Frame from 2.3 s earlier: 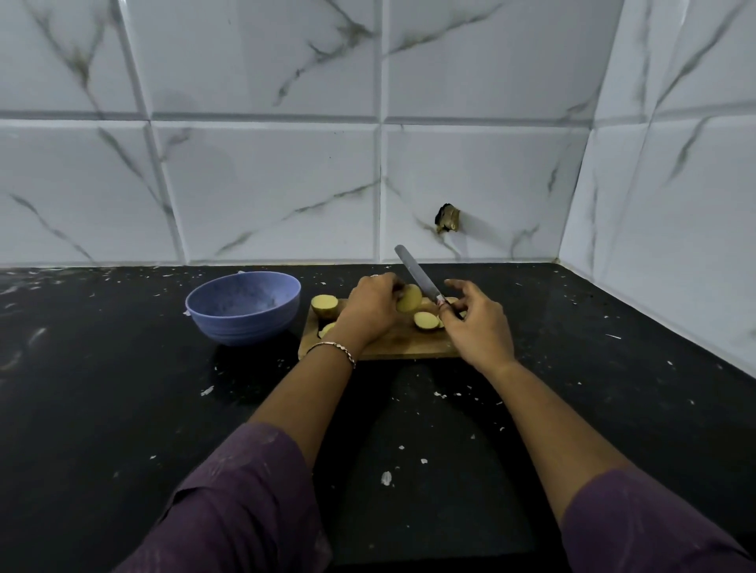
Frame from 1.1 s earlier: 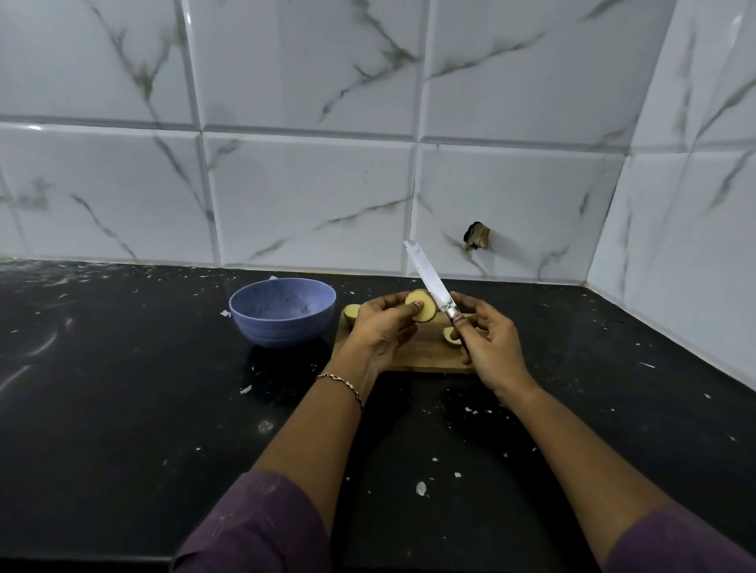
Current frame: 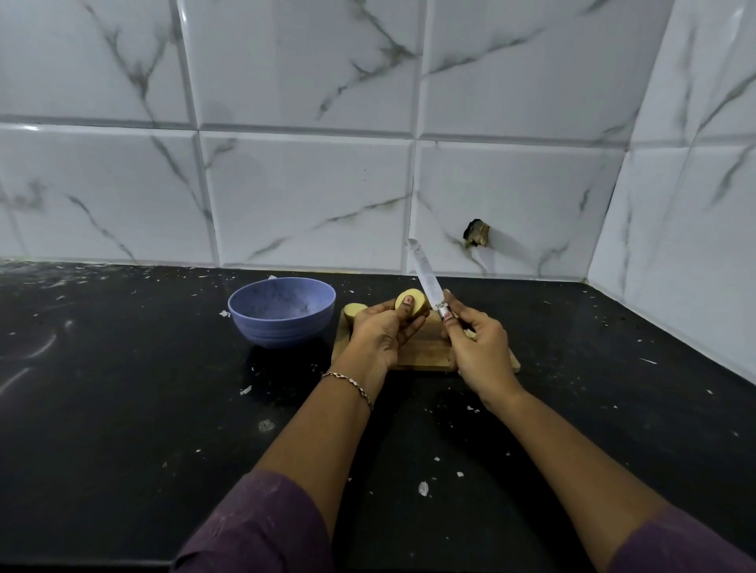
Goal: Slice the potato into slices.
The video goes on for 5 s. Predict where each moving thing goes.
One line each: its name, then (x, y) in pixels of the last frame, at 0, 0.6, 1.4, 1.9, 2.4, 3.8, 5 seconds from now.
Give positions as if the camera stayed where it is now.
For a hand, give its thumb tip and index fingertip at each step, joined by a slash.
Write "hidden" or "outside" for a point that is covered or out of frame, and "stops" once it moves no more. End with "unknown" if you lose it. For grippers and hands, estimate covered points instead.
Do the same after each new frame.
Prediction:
kitchen knife with dark handle: (436, 297) (434, 300) (424, 305) (422, 309) (412, 319) (415, 318) (473, 296)
large round potato piece: (411, 301) (406, 300) (404, 304) (407, 307) (397, 304) (398, 299) (377, 334)
left hand: (415, 301)/(412, 302) (411, 301)/(407, 302) (407, 305)/(404, 303) (409, 311)/(408, 306) (401, 303)/(404, 303) (394, 297)/(399, 298) (365, 318)/(374, 305)
right hand: (446, 311)/(446, 286) (444, 315)/(440, 301) (432, 320)/(428, 310) (431, 329)/(426, 312) (423, 338)/(416, 321) (422, 328)/(419, 318) (479, 307)/(476, 301)

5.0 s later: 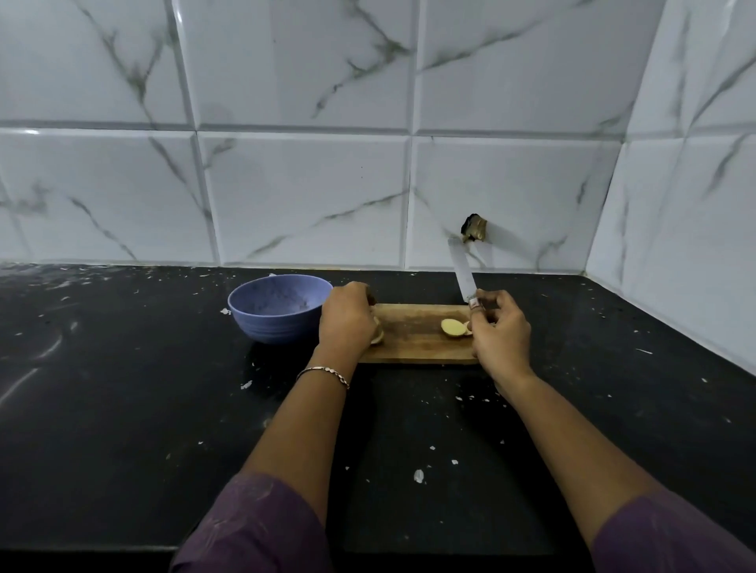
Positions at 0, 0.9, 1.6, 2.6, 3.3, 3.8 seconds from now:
kitchen knife with dark handle: (469, 289) (481, 287) (453, 289) (435, 294) (430, 295) (428, 298)
medium round potato piece: (454, 327) hidden (426, 304) (413, 295) (405, 289) (414, 295)
left hand: (363, 313)/(371, 300) (446, 310)/(444, 313) (423, 310)/(427, 305) (415, 295)/(416, 295) (404, 291)/(405, 287) (415, 296)/(418, 294)
right hand: (475, 300)/(472, 294) (487, 300)/(482, 294) (462, 304)/(458, 292) (444, 310)/(442, 295) (438, 313)/(434, 314) (436, 316)/(431, 310)

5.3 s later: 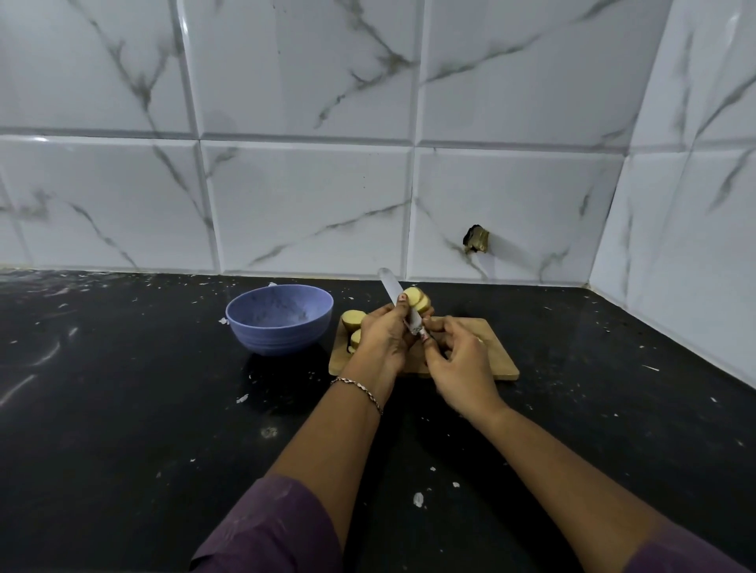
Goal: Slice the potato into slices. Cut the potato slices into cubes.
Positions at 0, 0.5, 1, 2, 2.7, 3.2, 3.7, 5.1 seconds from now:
kitchen knife with dark handle: (413, 320) (450, 306) (462, 305) (483, 308) (480, 334) (474, 347) (466, 347) (485, 318)
medium round potato piece: (416, 299) (388, 307) (373, 323) (371, 333) stops
left hand: (407, 300)/(417, 304) (378, 295)/(378, 296) (367, 315)/(370, 311) (463, 336)/(470, 333) (436, 348)/(445, 344) (445, 349)/(455, 342) (448, 349)/(454, 347) (454, 341)/(448, 340)
right hand: (421, 337)/(417, 325) (456, 321)/(454, 318) (469, 317)/(468, 311) (491, 319)/(488, 311) (490, 346)/(486, 327) (485, 362)/(479, 348) (475, 367)/(469, 362) (495, 330)/(492, 327)

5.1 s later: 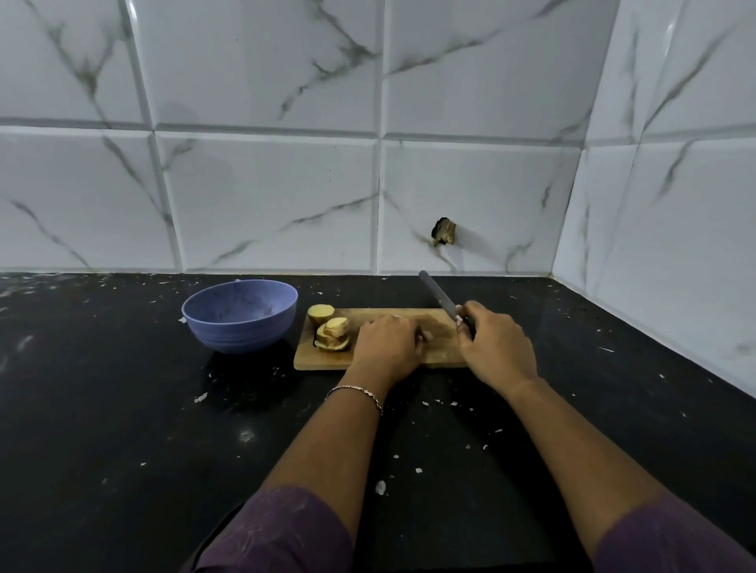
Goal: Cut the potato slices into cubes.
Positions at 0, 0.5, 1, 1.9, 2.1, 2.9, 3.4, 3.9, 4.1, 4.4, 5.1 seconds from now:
kitchen knife with dark handle: (450, 307) (444, 312) (443, 323) (431, 330) (432, 330) (440, 329) (434, 332) (422, 327) (442, 324) (430, 326) (433, 329)
small potato end piece: (424, 336) (427, 335) (423, 336) (420, 338) (422, 338) (422, 337) (421, 338) (420, 335) (420, 334) (415, 335) (405, 337)
left hand: (421, 331)/(416, 331) (427, 330)/(426, 326) (412, 327)/(417, 325) (411, 327)/(421, 325) (412, 327)/(416, 326) (418, 329)/(415, 327) (418, 327)/(409, 324) (416, 327)/(413, 325) (407, 330)/(414, 325) (391, 320)/(396, 306) (402, 327)/(397, 328)
right hand: (460, 318)/(457, 315) (454, 321)/(451, 312) (454, 331)/(448, 325) (443, 343)/(436, 338) (447, 340)/(438, 335) (450, 339)/(445, 330) (440, 343)/(435, 338) (444, 346)/(429, 338) (453, 339)/(446, 327) (441, 337)/(436, 327) (443, 338)/(437, 325)

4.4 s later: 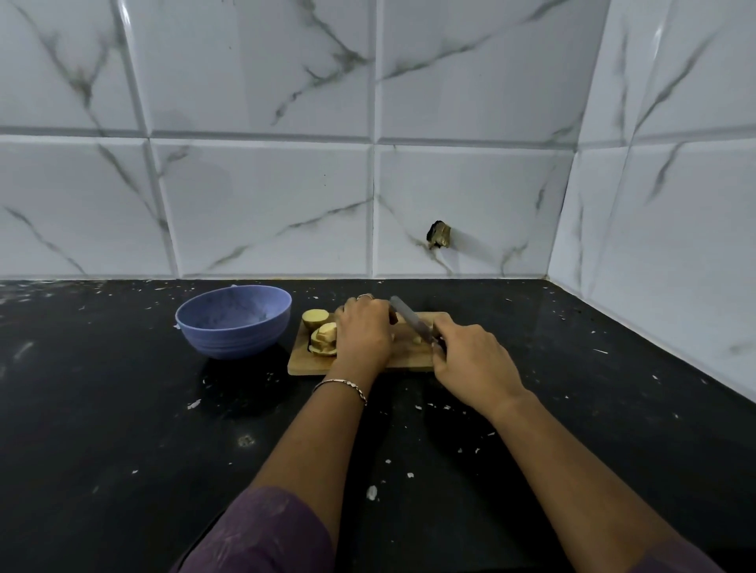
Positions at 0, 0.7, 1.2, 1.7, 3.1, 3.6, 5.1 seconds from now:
kitchen knife with dark handle: (423, 330) (426, 332) (417, 337) (404, 332) (410, 335) (409, 338) (447, 338)
small potato end piece: (410, 339) (401, 340) hidden hidden hidden hidden (425, 325)
left hand: (385, 324)/(390, 310) (397, 331)/(392, 332) (397, 330)/(394, 333) (391, 328)/(398, 331) (395, 326)/(398, 332) (394, 327)/(395, 331) (398, 326)/(398, 317)
right hand: (434, 340)/(429, 331) (437, 342)/(430, 328) (429, 346)/(427, 343) (423, 350)/(410, 340) (427, 351)/(414, 340) (427, 349)/(411, 338) (471, 345)/(455, 331)

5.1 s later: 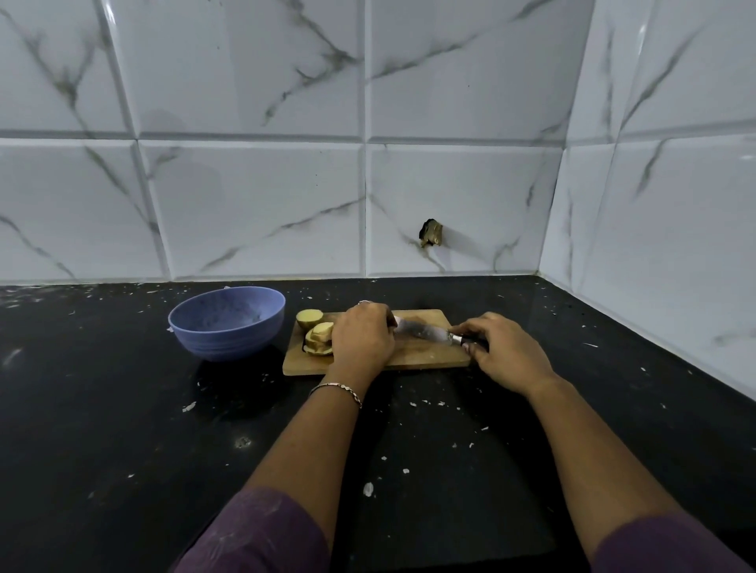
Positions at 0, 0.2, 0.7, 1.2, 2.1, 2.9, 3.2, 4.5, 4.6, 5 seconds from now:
kitchen knife with dark handle: (441, 336) (444, 329) (435, 314) (403, 322) (406, 325) (420, 318) (408, 331) (408, 328) (412, 326) (416, 333)
medium round potato piece: (324, 330) (324, 330) (324, 330) (324, 330) (332, 322) (394, 340) (392, 340) (402, 337) stops
left hand: (392, 325)/(392, 315) (391, 325)/(391, 321) (371, 305)/(377, 301) (307, 321)/(320, 300) (344, 335)/(334, 309) (406, 336)/(384, 327) (378, 327)/(372, 319) (380, 330)/(365, 320) (383, 330)/(371, 315) (398, 333)/(393, 331)
right hand: (464, 342)/(449, 328) (467, 338)/(445, 320) (466, 329)/(444, 307) (427, 330)/(424, 318) (430, 332)/(429, 324) (431, 332)/(431, 324) (421, 340)/(408, 315) (424, 340)/(403, 310) (425, 336)/(408, 309) (429, 340)/(414, 320)

